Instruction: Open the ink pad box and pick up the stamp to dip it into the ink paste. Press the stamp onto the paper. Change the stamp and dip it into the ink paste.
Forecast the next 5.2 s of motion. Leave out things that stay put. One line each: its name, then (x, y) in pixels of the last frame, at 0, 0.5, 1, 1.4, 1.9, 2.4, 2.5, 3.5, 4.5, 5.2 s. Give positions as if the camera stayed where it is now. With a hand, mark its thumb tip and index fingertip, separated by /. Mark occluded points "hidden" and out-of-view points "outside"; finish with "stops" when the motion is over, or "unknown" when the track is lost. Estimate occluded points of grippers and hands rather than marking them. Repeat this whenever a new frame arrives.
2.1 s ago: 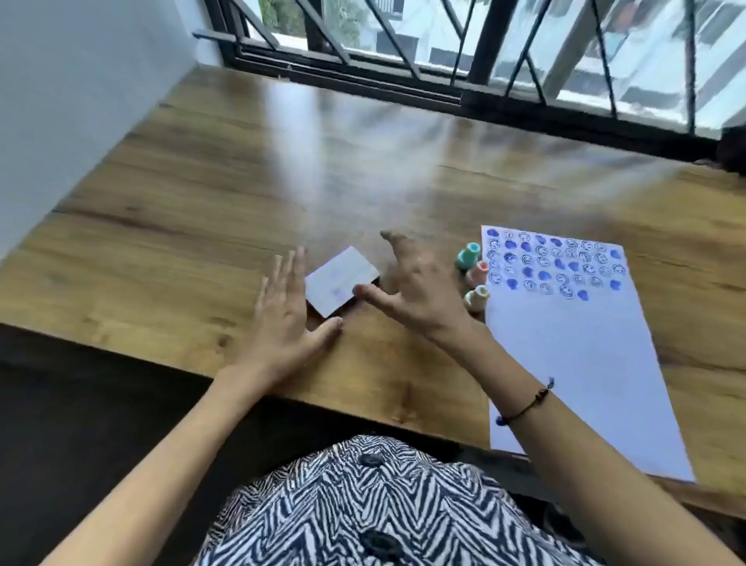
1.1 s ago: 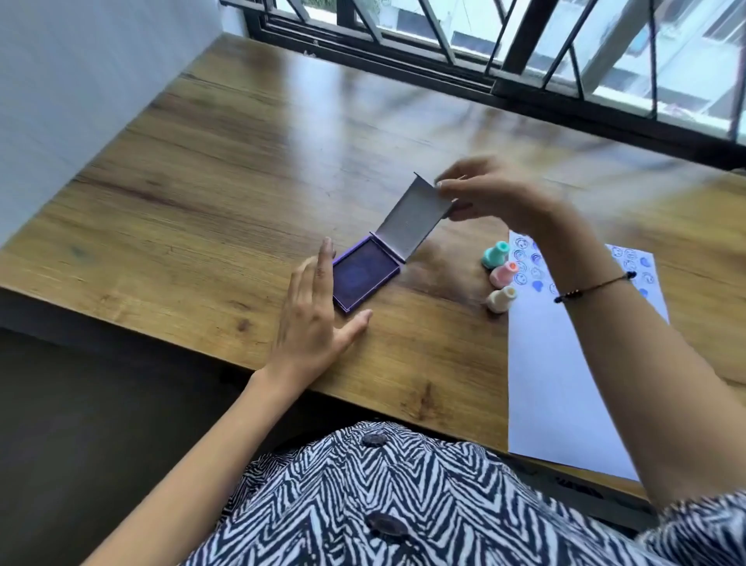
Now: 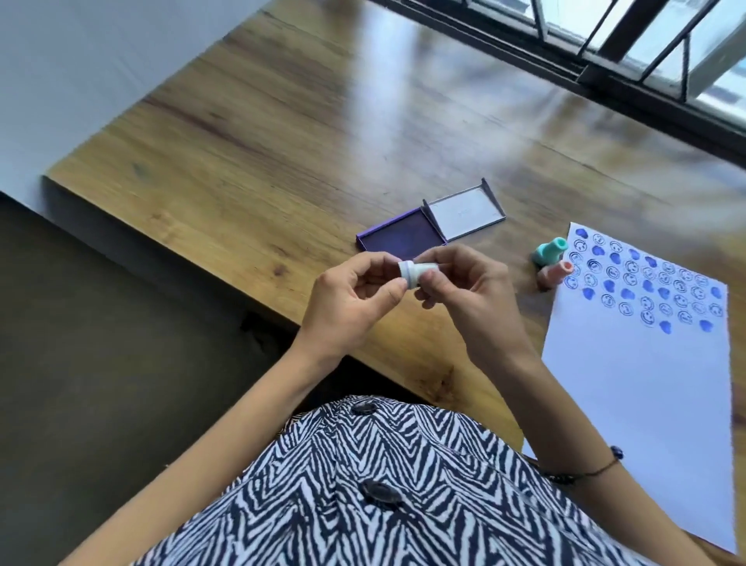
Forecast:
small cream-white stamp: (420, 273) (393, 245) (408, 244) (421, 243) (726, 345) (699, 331) (698, 331) hidden (725, 336) (585, 307)
white stamp cap: (404, 274) (369, 257) (368, 258) (399, 267) (670, 366) (652, 363) (651, 363) (650, 365) (669, 330) (571, 302)
left hand: (406, 282)/(407, 263) (373, 259)/(372, 251) (369, 260)/(369, 250) (403, 270)/(403, 263) (671, 364)/(663, 349) (654, 361)/(647, 343) (655, 362)/(648, 344) (652, 365)/(649, 346) (669, 335)/(669, 327) (564, 301)/(566, 290)
right hand: (421, 272)/(415, 265) (401, 230)/(398, 232) (382, 238)/(385, 230) (426, 235)/(419, 228) (722, 343)/(721, 334) (711, 330)/(704, 321) (710, 330)/(705, 321) (706, 327)/(690, 318) (720, 329)/(741, 329) (581, 302)/(584, 297)

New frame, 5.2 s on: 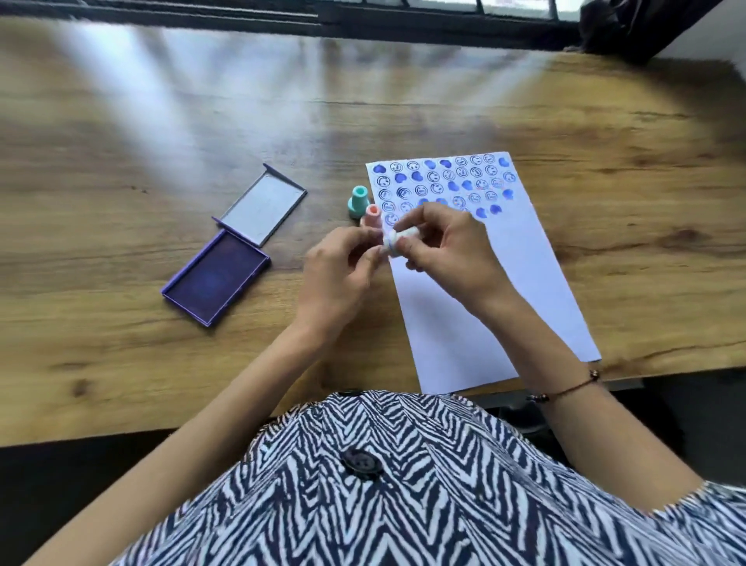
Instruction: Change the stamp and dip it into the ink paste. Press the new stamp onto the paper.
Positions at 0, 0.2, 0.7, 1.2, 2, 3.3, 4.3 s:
small cream-white stamp: (402, 239) (373, 252) stops
small pink stamp: (372, 217) (372, 217) (375, 210) (266, 248) (201, 284) (541, 200) (514, 197)
pink stamp cap: hidden hidden hidden (257, 255) (181, 315) (509, 230) (502, 233)
left hand: (382, 245)/(381, 232) (343, 240)/(342, 225) (331, 232)/(332, 216) (259, 249)/(262, 244) (165, 308)/(171, 304) (508, 229)/(500, 225) (503, 233)/(494, 227)
right hand: (395, 237)/(395, 232) (369, 241)/(368, 222) (362, 209)/(380, 211) (264, 244)/(262, 237) (206, 267)/(199, 265) (523, 202)/(527, 195) (521, 199)/(513, 196)

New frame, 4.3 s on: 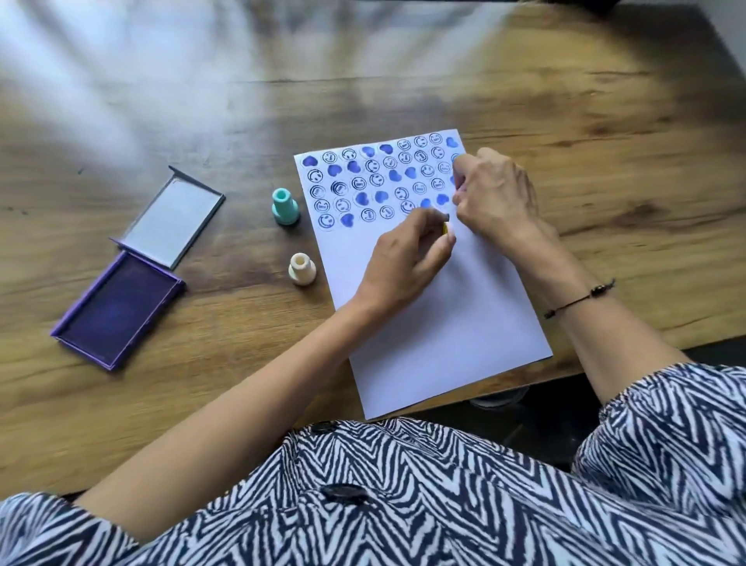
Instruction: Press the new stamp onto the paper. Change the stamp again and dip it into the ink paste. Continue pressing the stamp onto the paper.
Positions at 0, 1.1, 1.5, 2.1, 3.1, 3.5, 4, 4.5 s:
small pink stamp: (459, 187) (465, 221) (413, 234) (318, 297) stops
small teal stamp: (284, 207) (284, 207) (284, 207) (284, 207) (137, 266) (123, 300) (116, 308) (115, 285)
pink stamp cap: (446, 229) (443, 222) (397, 240) hidden hidden hidden hidden hidden
teal stamp cap: hidden hidden hidden hidden (96, 302) (36, 342) (39, 338) (40, 337)
left hand: (447, 230)/(439, 222) (442, 226)/(445, 218) (403, 241)/(394, 236) (257, 266)/(260, 257) (96, 301)/(91, 305) (36, 341)/(26, 337) (42, 336)/(26, 334) (47, 340)/(35, 336)
right hand: (469, 184)/(462, 181) (463, 213)/(467, 216) (399, 233)/(406, 234) (304, 304)/(307, 275) (134, 285)/(107, 275) (113, 302)/(104, 297) (100, 318)/(87, 308) (104, 298)/(88, 296)

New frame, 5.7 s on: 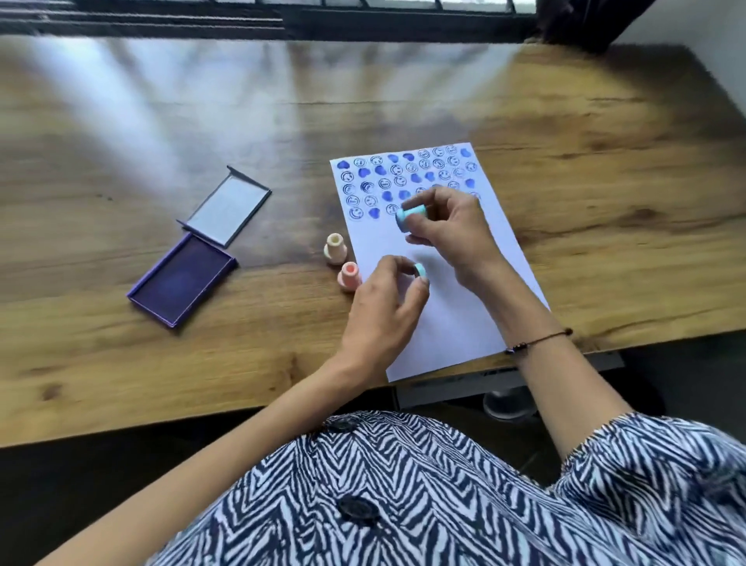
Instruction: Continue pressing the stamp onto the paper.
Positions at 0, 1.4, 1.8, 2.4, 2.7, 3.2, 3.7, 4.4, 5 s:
small teal stamp: (410, 217) (353, 225) (403, 202) (340, 212) (150, 268) (161, 290) (282, 192) (379, 219) (369, 225)
teal stamp cap: (421, 272) (404, 282) (400, 277) (319, 313) (189, 334) (175, 344) (267, 310) (407, 283) (406, 285)
left hand: (423, 271)/(416, 260) (401, 282)/(397, 277) (401, 280)/(398, 274) (321, 316)/(324, 305) (187, 335)/(187, 331) (173, 342)/(173, 338) (269, 315)/(268, 295) (409, 287)/(398, 274) (407, 285)/(396, 272)
right hand: (405, 220)/(404, 212) (355, 221)/(349, 219) (394, 204)/(396, 194) (332, 211)/(330, 208) (157, 252)/(138, 251) (176, 284)/(157, 280) (274, 203)/(265, 183) (383, 217)/(376, 210) (380, 212)/(371, 211)

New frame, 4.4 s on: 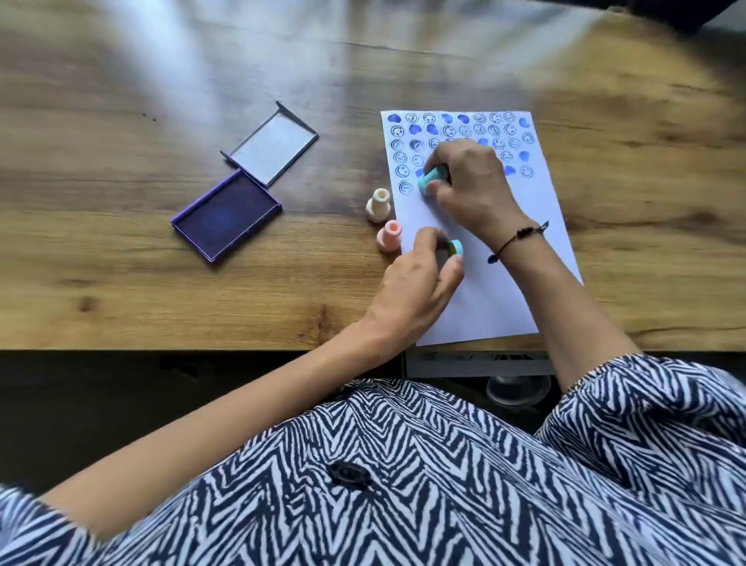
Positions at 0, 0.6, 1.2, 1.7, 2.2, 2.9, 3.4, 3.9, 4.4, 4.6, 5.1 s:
small teal stamp: (432, 179) (421, 184) (420, 184) (479, 146) (482, 190) (472, 226) (454, 189) (209, 210) (199, 191) (205, 206) (465, 159)
teal stamp cap: (456, 249) (454, 250) (456, 251) (456, 248) (454, 240) (450, 229) (436, 249) (234, 265) (220, 277) (230, 270) (481, 232)
left hand: (458, 252)/(447, 239) (456, 251)/(445, 236) (461, 251)/(448, 234) (464, 246)/(450, 236) (459, 240)/(449, 233) (452, 237)/(450, 227) (443, 250)/(442, 246) (225, 262)/(233, 260) (212, 275)/(217, 269) (226, 268)/(232, 262) (482, 237)/(480, 224)
right hand: (437, 178)/(430, 169) (436, 172)/(426, 169) (436, 173)/(422, 172) (466, 157)/(470, 139) (473, 192)/(478, 181) (466, 230)/(462, 218) (450, 190)/(449, 178) (219, 203)/(205, 200) (211, 191)/(194, 194) (210, 202)/(195, 203) (458, 166)/(460, 156)

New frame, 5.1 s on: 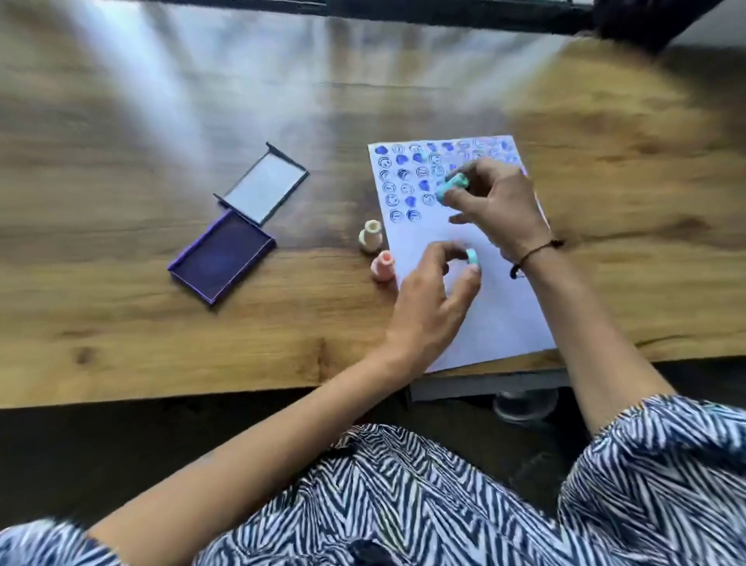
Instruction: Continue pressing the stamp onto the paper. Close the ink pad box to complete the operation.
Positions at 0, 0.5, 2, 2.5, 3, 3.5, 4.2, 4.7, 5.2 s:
purple ink pad box with hinged lid: (242, 222) (242, 222) (242, 222) (242, 222) (242, 222) (242, 222) (242, 222) (268, 195) (248, 205)
small teal stamp: (451, 187) (435, 198) (433, 207) (477, 166) (487, 222) (452, 232) (370, 290) (364, 293) (364, 293)
teal stamp cap: (472, 258) (461, 260) (462, 259) (463, 261) (459, 237) (434, 238) hidden hidden hidden
left hand: (473, 263)/(470, 249) (459, 264)/(450, 246) (460, 262)/(449, 244) (462, 261)/(451, 246) (460, 242)/(462, 233) (431, 241)/(434, 229) (318, 258)/(334, 256) (274, 183)/(245, 153) (269, 172)/(222, 123)
right hand: (445, 194)/(446, 184) (437, 199)/(436, 187) (443, 205)/(430, 197) (464, 166)/(473, 153) (478, 222)/(478, 215) (442, 232)/(443, 226) (368, 293)/(373, 274) (320, 209)/(324, 198) (275, 126)/(288, 154)

